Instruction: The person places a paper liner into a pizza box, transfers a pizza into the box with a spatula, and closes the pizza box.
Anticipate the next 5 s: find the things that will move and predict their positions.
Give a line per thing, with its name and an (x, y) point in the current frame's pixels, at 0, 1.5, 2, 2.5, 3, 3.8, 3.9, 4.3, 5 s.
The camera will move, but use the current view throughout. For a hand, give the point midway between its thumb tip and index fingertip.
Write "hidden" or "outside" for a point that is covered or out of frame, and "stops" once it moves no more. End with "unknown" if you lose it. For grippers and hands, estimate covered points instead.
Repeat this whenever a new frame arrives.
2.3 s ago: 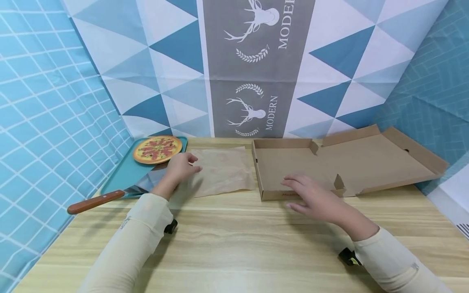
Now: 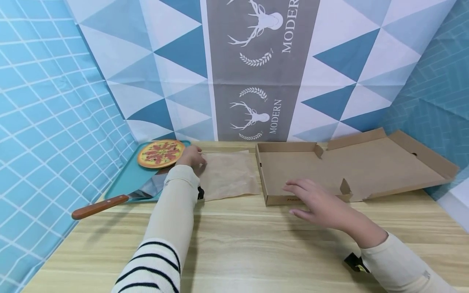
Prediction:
tan square paper liner: (224, 173) (224, 177) (220, 174) (220, 163) (219, 155) (235, 144) (239, 144) (250, 146) (266, 157)
left hand: (198, 157) (188, 154) (183, 147) (178, 136) (178, 123) (189, 115) (191, 115) (201, 119) (216, 127)
right hand: (284, 202) (289, 203) (290, 204) (291, 203) (291, 203) (296, 178) (297, 173) (296, 164) (304, 168)

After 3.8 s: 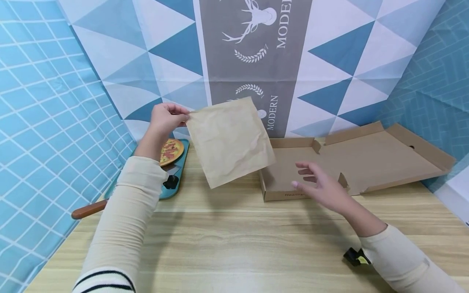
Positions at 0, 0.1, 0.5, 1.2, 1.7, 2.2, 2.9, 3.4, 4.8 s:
tan square paper liner: (230, 142) (233, 142) (245, 143) (260, 154) (268, 151) (275, 144) (282, 143) (283, 145) (289, 159)
left hand: (185, 113) (187, 114) (197, 117) (212, 125) (215, 125) (234, 143) (247, 158) (246, 158) (258, 167)
right hand: (292, 174) (293, 169) (292, 160) (299, 164) (307, 164) (314, 162) (321, 160) (328, 160) (349, 172)

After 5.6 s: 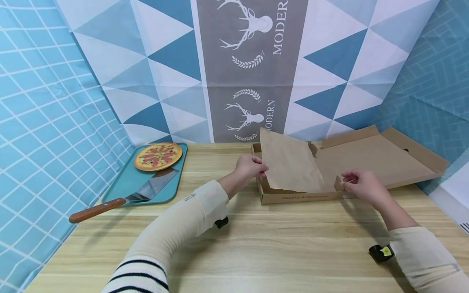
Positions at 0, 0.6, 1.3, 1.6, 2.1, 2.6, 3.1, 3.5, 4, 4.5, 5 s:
tan square paper liner: (290, 162) (295, 167) (294, 171) (295, 170) (296, 171) (295, 170) (292, 171) (286, 171) stops
left hand: (264, 168) (267, 167) (265, 177) (263, 174) (261, 173) (259, 167) (250, 169) (248, 172) (252, 170) stops
right hand: (340, 181) (340, 183) (339, 184) (339, 185) (338, 186) (338, 184) (332, 176) (311, 184) (304, 184) (299, 187) (296, 188)

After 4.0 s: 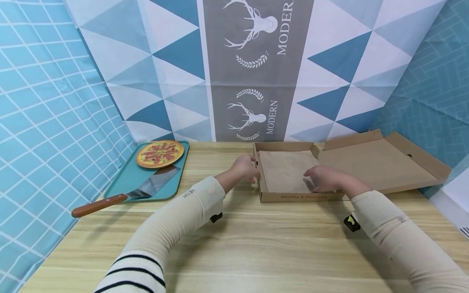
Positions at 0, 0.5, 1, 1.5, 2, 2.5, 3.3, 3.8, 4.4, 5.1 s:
left hand: (254, 169) (255, 172) (255, 173) (256, 173) (255, 173) (254, 173) (234, 177) (210, 187) (170, 194) (119, 205)

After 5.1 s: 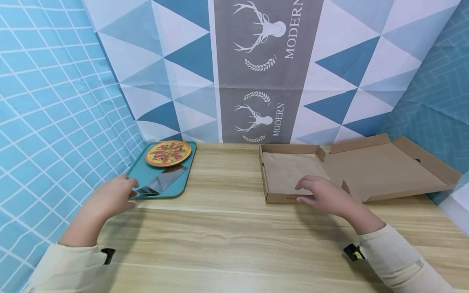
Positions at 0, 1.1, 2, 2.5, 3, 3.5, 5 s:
metal spatula with wooden handle: (147, 190) (147, 189) (146, 190) (156, 188) (175, 185) (191, 182) (234, 187)
left hand: (130, 200) (120, 200) (116, 201) (126, 199) (145, 194) (159, 191) (200, 191)
right hand: (294, 197) (295, 199) (296, 199) (293, 200) (288, 201) (287, 202) (219, 192)

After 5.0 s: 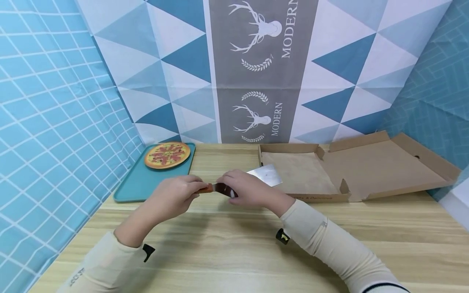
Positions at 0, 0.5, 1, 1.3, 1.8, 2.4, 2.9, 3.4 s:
metal spatula with wooden handle: (225, 189) (228, 190) (227, 192) (226, 191) (215, 190) (190, 185) (170, 187) (152, 188)
left hand: (198, 193) (202, 193) (198, 199) (198, 198) (188, 199) (161, 200) (143, 201) (126, 202)
right hand: (218, 193) (223, 194) (223, 196) (221, 194) (212, 194) (213, 190) (211, 191) (208, 190)

